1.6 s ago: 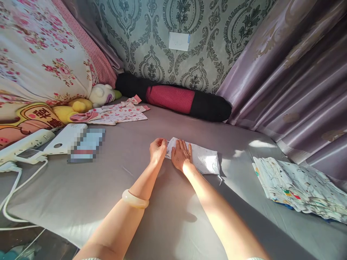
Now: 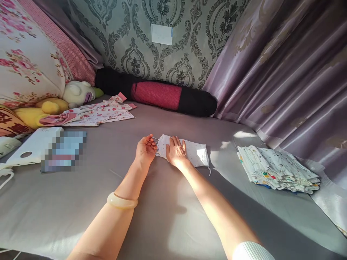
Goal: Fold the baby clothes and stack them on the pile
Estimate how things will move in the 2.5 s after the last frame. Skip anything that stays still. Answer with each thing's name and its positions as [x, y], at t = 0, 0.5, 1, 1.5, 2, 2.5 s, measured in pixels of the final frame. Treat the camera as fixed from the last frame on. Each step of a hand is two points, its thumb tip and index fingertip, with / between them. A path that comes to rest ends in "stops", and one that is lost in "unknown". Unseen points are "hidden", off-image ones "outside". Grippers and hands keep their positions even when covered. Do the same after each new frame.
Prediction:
left hand: [152, 138]/[152, 136] [152, 138]/[153, 136] [159, 135]/[166, 135] [158, 136]/[168, 139] stops
right hand: [168, 145]/[170, 138] [168, 145]/[170, 139] [183, 146]/[184, 141] [184, 148]/[186, 142] [187, 148]/[192, 143] [189, 148]/[192, 144]

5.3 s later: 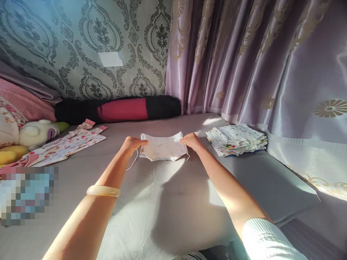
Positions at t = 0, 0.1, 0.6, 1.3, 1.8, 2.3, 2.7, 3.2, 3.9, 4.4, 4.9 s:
white baby garment with ties: [163, 147] [169, 144] [198, 131] [235, 123] [241, 126] [237, 128] [233, 131] [231, 133] [231, 132] [230, 132] [237, 133]
right hand: [182, 142]/[183, 143] [187, 139]/[187, 140] [215, 126]/[215, 126] [255, 119]/[254, 113] [260, 123]/[258, 117] [255, 126]/[255, 122] [250, 129]/[252, 125] [251, 127]/[250, 129] [244, 120]/[242, 123] [242, 122]/[239, 127] [228, 125]/[231, 123]

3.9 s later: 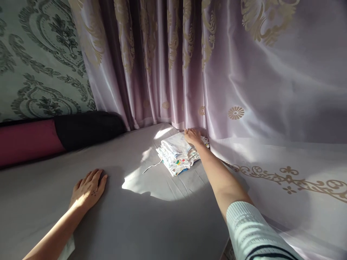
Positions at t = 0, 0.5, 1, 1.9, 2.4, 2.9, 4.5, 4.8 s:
white baby garment with ties: [179, 143] [177, 143] [181, 145] [180, 147] [118, 162] stops
left hand: [105, 176]/[102, 171] [104, 176]/[103, 171] [104, 176]/[102, 170] [103, 177]/[102, 172] [100, 178]/[102, 174] [100, 178]/[102, 174] [22, 198]/[30, 190] outside
right hand: [186, 129]/[186, 131] [185, 131]/[185, 135] [173, 138]/[177, 133] [166, 143]/[169, 140] [149, 174]/[144, 170] unknown

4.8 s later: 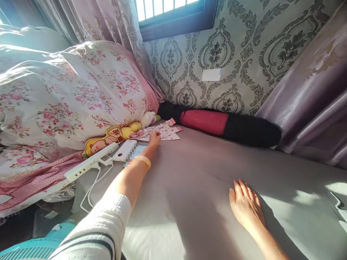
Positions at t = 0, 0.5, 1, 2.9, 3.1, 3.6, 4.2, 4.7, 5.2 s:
pink patterned long-sleeve baby shirt: [162, 132] [162, 132] hidden [195, 151] [199, 157] [199, 162] [203, 163] [201, 163] [203, 161]
left hand: [160, 137]/[162, 134] [143, 134]/[139, 133] unknown
right hand: [233, 191]/[234, 182] [233, 191]/[234, 182] [233, 191]/[234, 183] [237, 191]/[236, 180] [242, 189]/[239, 176] [244, 190]/[234, 180] [248, 188]/[243, 186] [251, 188]/[245, 187] [253, 189]/[248, 186]

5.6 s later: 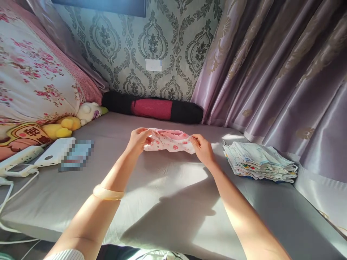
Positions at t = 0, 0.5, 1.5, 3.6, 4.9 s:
pink patterned long-sleeve baby shirt: [169, 142] [176, 139] [168, 172] [174, 125] hidden
left hand: [154, 132]/[152, 131] [140, 111]/[139, 109] [152, 133]/[150, 136] unknown
right hand: [191, 138]/[190, 139] [207, 121]/[204, 121] [194, 137]/[193, 139] [208, 100]/[204, 103] [227, 101]/[220, 100]

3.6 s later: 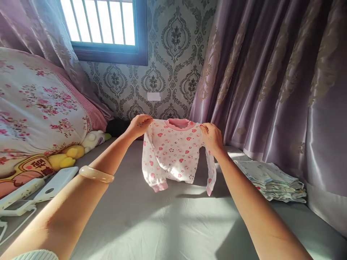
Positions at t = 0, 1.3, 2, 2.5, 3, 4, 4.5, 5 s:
pink patterned long-sleeve baby shirt: [175, 150] [162, 198] [166, 194] [166, 197] [165, 199] [166, 189] stops
right hand: [202, 125]/[199, 127] [215, 131]/[210, 129] [190, 159]/[189, 159] [187, 161]/[188, 163] [188, 163]/[186, 163] [186, 160]/[185, 160] [175, 166]/[178, 160] [184, 180]/[181, 175]

